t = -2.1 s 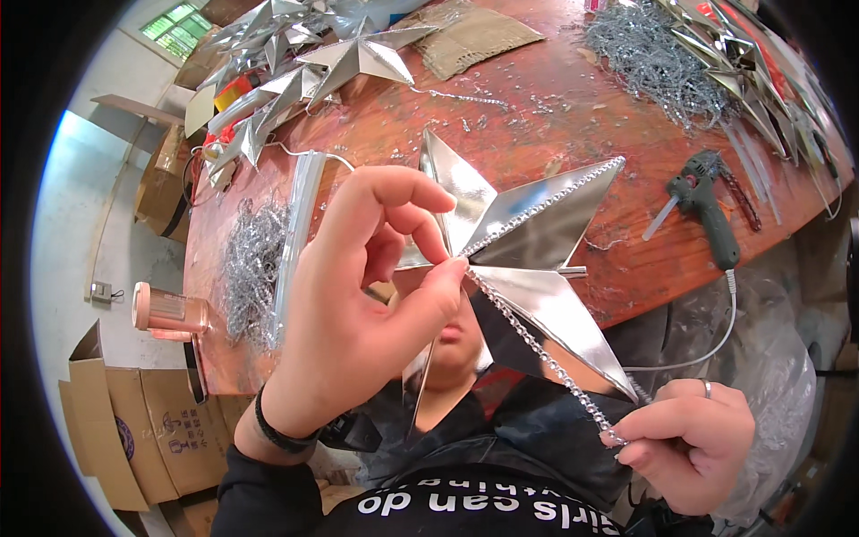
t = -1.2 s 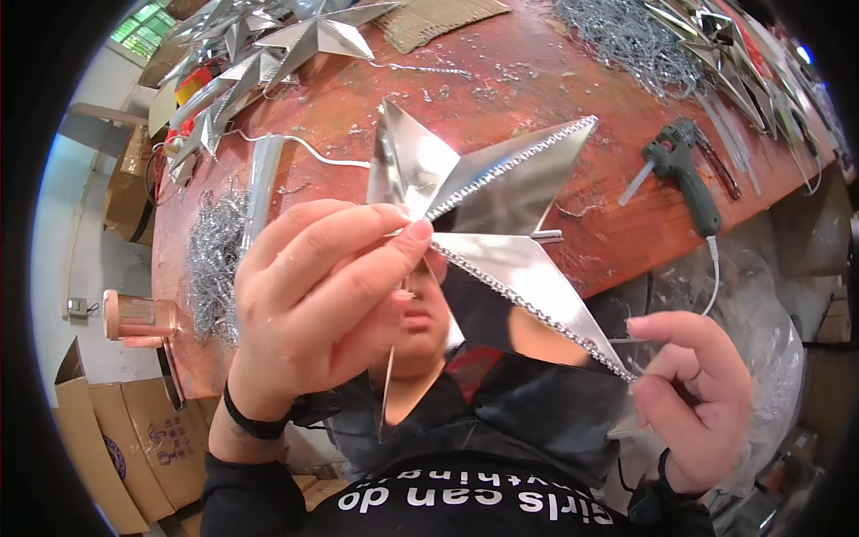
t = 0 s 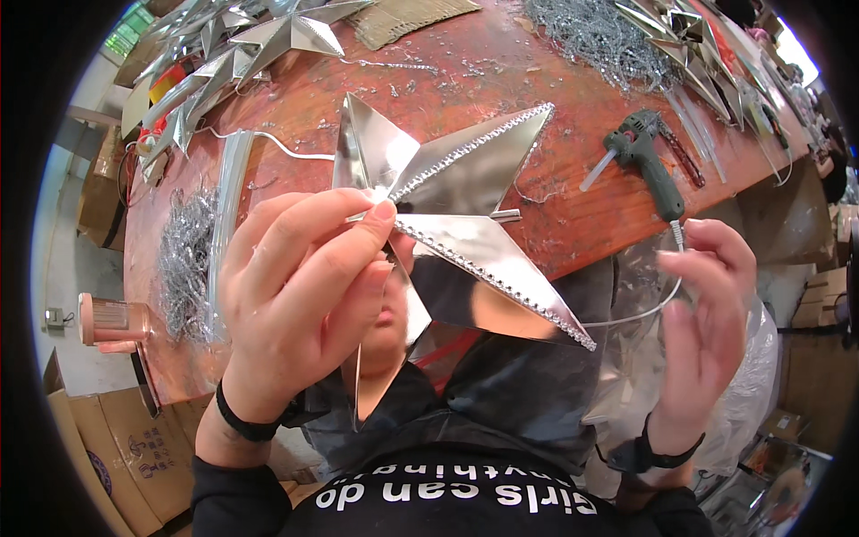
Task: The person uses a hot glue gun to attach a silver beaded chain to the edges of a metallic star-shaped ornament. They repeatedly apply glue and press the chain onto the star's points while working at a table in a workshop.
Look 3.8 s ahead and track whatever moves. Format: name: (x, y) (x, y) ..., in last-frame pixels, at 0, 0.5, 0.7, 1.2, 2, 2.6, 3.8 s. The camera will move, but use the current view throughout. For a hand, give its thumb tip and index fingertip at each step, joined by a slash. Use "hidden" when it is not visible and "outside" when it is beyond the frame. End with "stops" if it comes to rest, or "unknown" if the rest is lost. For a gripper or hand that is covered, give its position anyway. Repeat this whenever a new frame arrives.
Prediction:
dark green hot glue gun: (644, 158) (644, 158) (644, 158) (643, 154) (601, 283) (583, 288) (572, 394)
silver beaded chain strip: (494, 281) (475, 263) (481, 265) (500, 273) (460, 237) stops
left hand: (368, 257)/(382, 214) (377, 256)/(384, 219) (369, 255)/(387, 217) (383, 272)/(376, 214) (196, 183)/(200, 172) (215, 193)/(226, 170) (233, 202)/(203, 225)
right hand: (662, 311)/(667, 259) (555, 325)/(515, 275) (558, 329)/(535, 275) (638, 193)/(663, 155) (542, 422)/(609, 255) (538, 449)/(604, 256) (541, 524)/(605, 337)

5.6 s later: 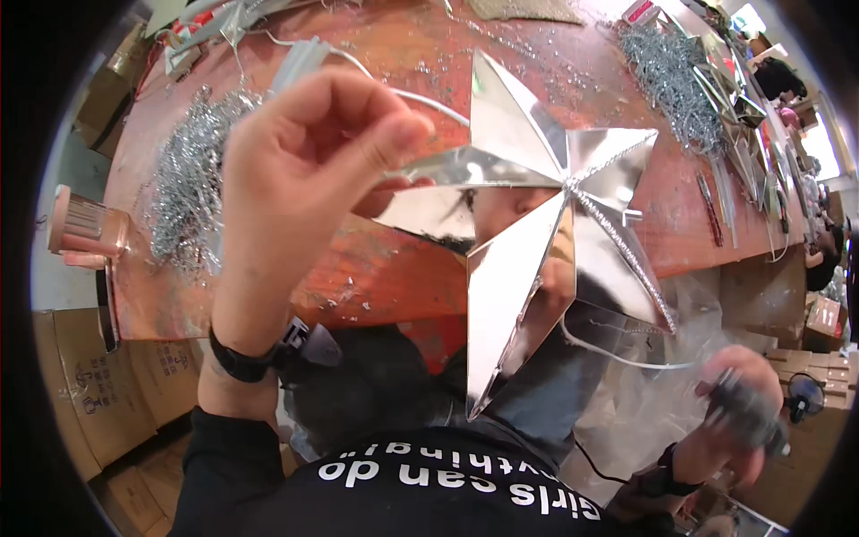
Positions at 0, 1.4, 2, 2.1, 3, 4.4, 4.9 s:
metallic silver star ornament: (566, 191) (616, 218) (482, 193) (490, 188) (497, 198) stops
dark green hot glue gun: (741, 411) (680, 202) stops
silver beaded chain strip: (631, 258) (658, 232) (554, 142) (556, 136) (560, 130) stops
left hand: (406, 117)/(403, 115) (528, 327)/(565, 315) (465, 455)/(445, 427) (457, 467)/(445, 434) (277, 129)/(277, 108) unknown
right hand: (741, 482)/(721, 386) (730, 304)/(644, 266) (741, 242)/(583, 216) (739, 228)/(587, 201) (797, 383)/(786, 389) unknown

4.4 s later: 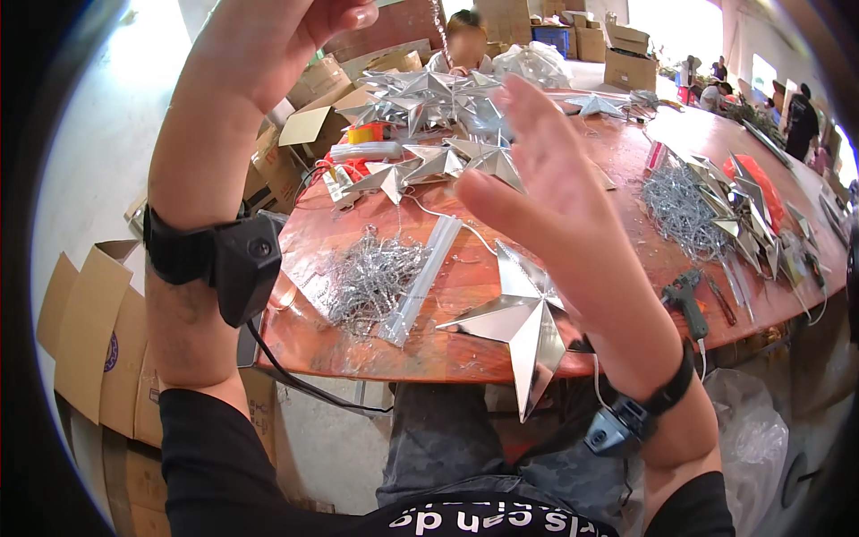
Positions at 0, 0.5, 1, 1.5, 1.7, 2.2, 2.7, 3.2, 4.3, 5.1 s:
metallic silver star ornament: (540, 302) (540, 302) (540, 302) (540, 302) (540, 302) (540, 302) (540, 309) (535, 313) stops
silver beaded chain strip: (440, 27) (611, 330) (594, 379) (587, 373) (584, 371) (580, 370) (586, 367) (583, 369) (574, 362) (582, 347)
left hand: outside (554, 250)/(559, 259) (549, 323)/(539, 322) (538, 315)/(525, 309) (535, 312)/(522, 307) (524, 285)/(522, 289) (539, 340)/(535, 307) (536, 339)/(537, 305) (519, 328)/(537, 303) (524, 326)/(537, 303)
right hand: (460, 184)/(508, 93) (672, 355)/(655, 371) (651, 373)/(653, 383) (634, 373)/(648, 385) (631, 371)/(644, 382) (636, 359)/(645, 368) (645, 364)/(652, 366) (663, 373)/(683, 337) (647, 370)/(656, 359) (644, 355)/(641, 313)

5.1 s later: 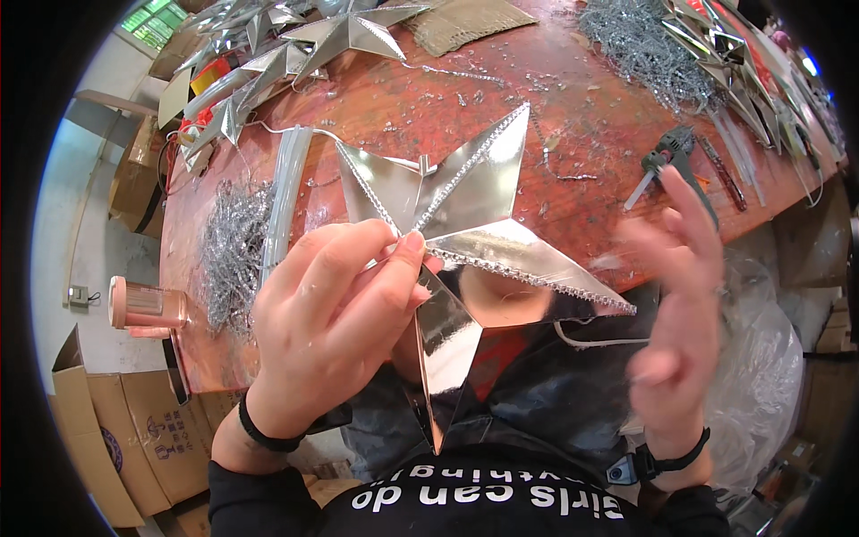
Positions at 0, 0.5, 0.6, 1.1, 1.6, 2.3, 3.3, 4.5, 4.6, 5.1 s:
metallic silver star ornament: (427, 247) (418, 242) (413, 242) (413, 242) (413, 242) (447, 249) (459, 249) (448, 245) (451, 242) (443, 241)
dark green hot glue gun: (675, 158) (675, 158) (675, 158) (675, 158) (675, 158) (723, 281) (470, 293) (595, 413) (598, 419) (614, 434)
silver beaded chain strip: (530, 279) (531, 270) (528, 271) (528, 271) (528, 271) (549, 252) (556, 249) (545, 242) stops
left hand: (410, 284)/(414, 244) (393, 287)/(387, 235) (360, 267)/(367, 220) (240, 141)/(275, 131) (254, 168)/(285, 159) (389, 303)/(377, 224) (393, 310)/(398, 209) (390, 309)/(390, 205) (391, 308)/(391, 202) (385, 309)/(394, 194)

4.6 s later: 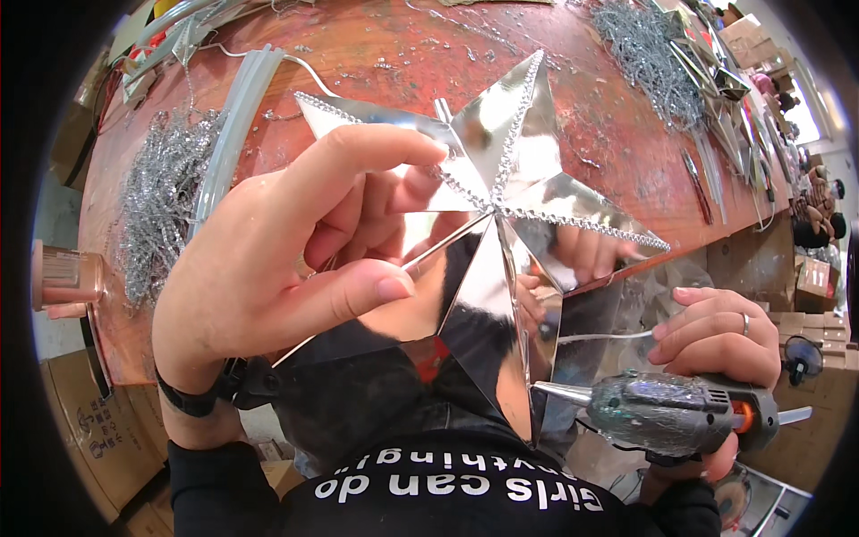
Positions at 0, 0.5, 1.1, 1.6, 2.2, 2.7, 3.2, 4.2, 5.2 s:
metallic silver star ornament: (494, 209) (493, 207) (497, 205) (529, 212) (518, 209) stops
dark green hot glue gun: (674, 413) (668, 426) (679, 427) (667, 183) (663, 194) stops
silver beaded chain strip: (517, 126) (514, 127) (516, 126) (461, 104) (445, 119) stops
silver beaded chain strip: (585, 226) (585, 221) (586, 218) (593, 159) (574, 142) stops
silver beaded chain strip: hidden hidden hidden (224, 289) (224, 289) (275, 309) outside (627, 388) (660, 288)
left hand: (412, 290)/(405, 144) (426, 295)/(415, 135) (431, 299)/(402, 140) (478, 367)/(427, 181) (211, 304)/(200, 267) (386, 385)/(396, 366) outside (547, 392)/(558, 365) (468, 224)/(450, 179)
right hand: (699, 512)/(687, 368) (702, 501)/(677, 382) (709, 488)/(685, 382) (685, 210)/(694, 183) (749, 282)/(751, 270) (747, 302)/(748, 292) outside (630, 410)/(630, 404) (672, 363)/(690, 263)

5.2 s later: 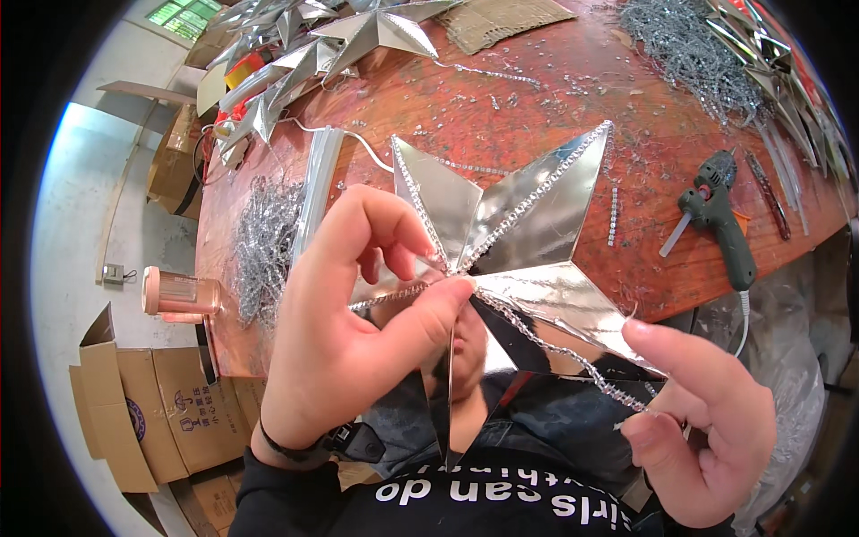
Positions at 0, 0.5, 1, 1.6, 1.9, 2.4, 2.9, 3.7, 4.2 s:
metallic silver star ornament: (459, 274) (465, 274) (458, 274) (449, 272) (449, 270) (442, 272) (439, 267) (462, 261) (477, 252)
silver beaded chain strip: (419, 204) (421, 207) (411, 207) (406, 207) (405, 204) (397, 205) (392, 203) (407, 201) (426, 197)
silver beaded chain strip: (537, 196) (535, 196) (530, 189) (518, 184) (520, 184) (514, 181) (508, 176) (518, 175) (536, 174)
silver beaded chain strip: (561, 352) (567, 341) (568, 333) (560, 322) (559, 327) (553, 329) (554, 321) (572, 300) (586, 291)
left hand: (438, 286)/(412, 257) (476, 360)/(454, 328) (494, 365)/(443, 340) (494, 381)/(455, 325) (496, 381)/(459, 323) (494, 404)/(451, 318) (493, 398)/(448, 314) (499, 384)/(430, 299) (133, 229)/(125, 222)
right hand: (638, 427)/(657, 316) (664, 401)/(702, 285) (686, 373)/(704, 286) (684, 339)/(688, 289) (682, 357)/(690, 299) (680, 365)/(690, 315) (682, 346)/(679, 337) (691, 326)/(668, 329) (768, 268)/(787, 227)

